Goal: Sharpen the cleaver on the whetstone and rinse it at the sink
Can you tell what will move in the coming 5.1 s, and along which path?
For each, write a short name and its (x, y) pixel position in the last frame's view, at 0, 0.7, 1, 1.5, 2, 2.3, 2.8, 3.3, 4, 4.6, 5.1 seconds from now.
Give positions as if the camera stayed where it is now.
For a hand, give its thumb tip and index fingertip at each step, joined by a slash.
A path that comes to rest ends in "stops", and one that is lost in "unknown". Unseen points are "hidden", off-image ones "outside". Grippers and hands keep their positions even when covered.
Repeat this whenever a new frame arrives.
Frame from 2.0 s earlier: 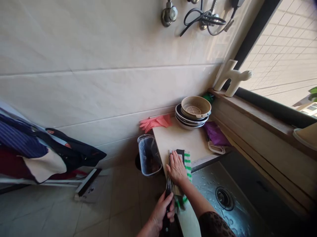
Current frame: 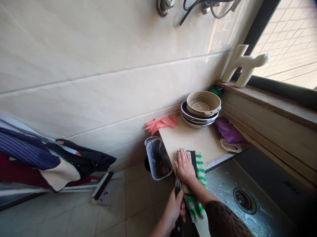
steel cleaver with black handle: (180, 183) (179, 177) (178, 177) (178, 192) (178, 196) (178, 203) (179, 186) (179, 181) (180, 180) (179, 203) (182, 182)
right hand: (176, 165)/(178, 155) (175, 162)/(178, 153) (174, 164)/(177, 155) (173, 168)/(177, 158) (173, 170)/(178, 159) (172, 171)/(177, 159) (173, 168)/(178, 158) (173, 166)/(178, 156) (173, 167)/(178, 157) (172, 173)/(178, 160) (175, 167)/(180, 157)

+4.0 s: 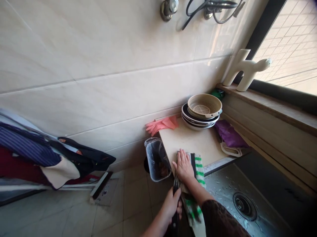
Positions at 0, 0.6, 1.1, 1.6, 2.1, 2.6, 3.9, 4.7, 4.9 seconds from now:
steel cleaver with black handle: (178, 182) (177, 206) (180, 184) (179, 190) (177, 206) (178, 183) (178, 200) (178, 191) (177, 197)
left hand: (181, 196)/(180, 200) (185, 203)/(182, 205) (184, 195)/(182, 200) (183, 198)/(182, 202) (181, 203)/(180, 207) (181, 197)/(180, 201) (183, 200)/(181, 204) (181, 198)/(180, 201) (183, 200)/(180, 204)

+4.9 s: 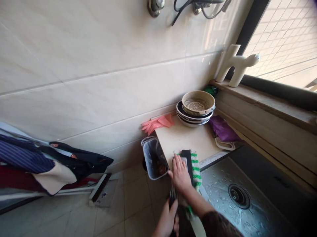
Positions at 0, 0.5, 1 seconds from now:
steel cleaver with black handle: (175, 192) (168, 157) (207, 175)
left hand: (180, 194)/(179, 198) (173, 177)/(171, 173) (207, 219)/(208, 201)
right hand: (169, 168)/(172, 157) (184, 188)/(187, 160) (208, 187)/(203, 189)

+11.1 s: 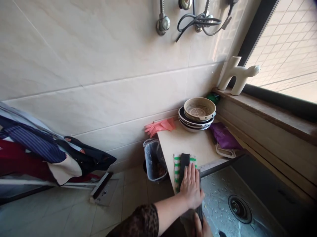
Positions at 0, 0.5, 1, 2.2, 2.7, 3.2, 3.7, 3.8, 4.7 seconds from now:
steel cleaver with black handle: (199, 201) (197, 186) (197, 186) (197, 200) (196, 183) (210, 177) outside outside outside
left hand: (205, 181)/(198, 162) (204, 178)/(198, 160) (203, 177)/(197, 160) (201, 178)/(195, 160) (202, 175)/(196, 158) (207, 151)/(201, 140) (274, 236)/outside outside outside

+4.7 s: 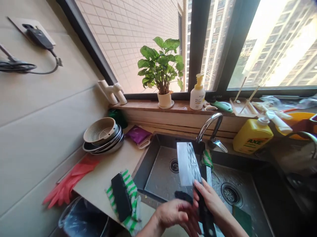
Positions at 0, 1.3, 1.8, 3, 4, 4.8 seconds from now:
steel cleaver with black handle: (190, 171) (198, 161) (189, 161) (174, 162) (157, 188) (157, 195)
left hand: (185, 210)/(197, 215) (201, 199)/(194, 193) (176, 187)/(177, 179) (182, 198)/(177, 196) (148, 212)/(159, 214) (136, 189)/(149, 193)

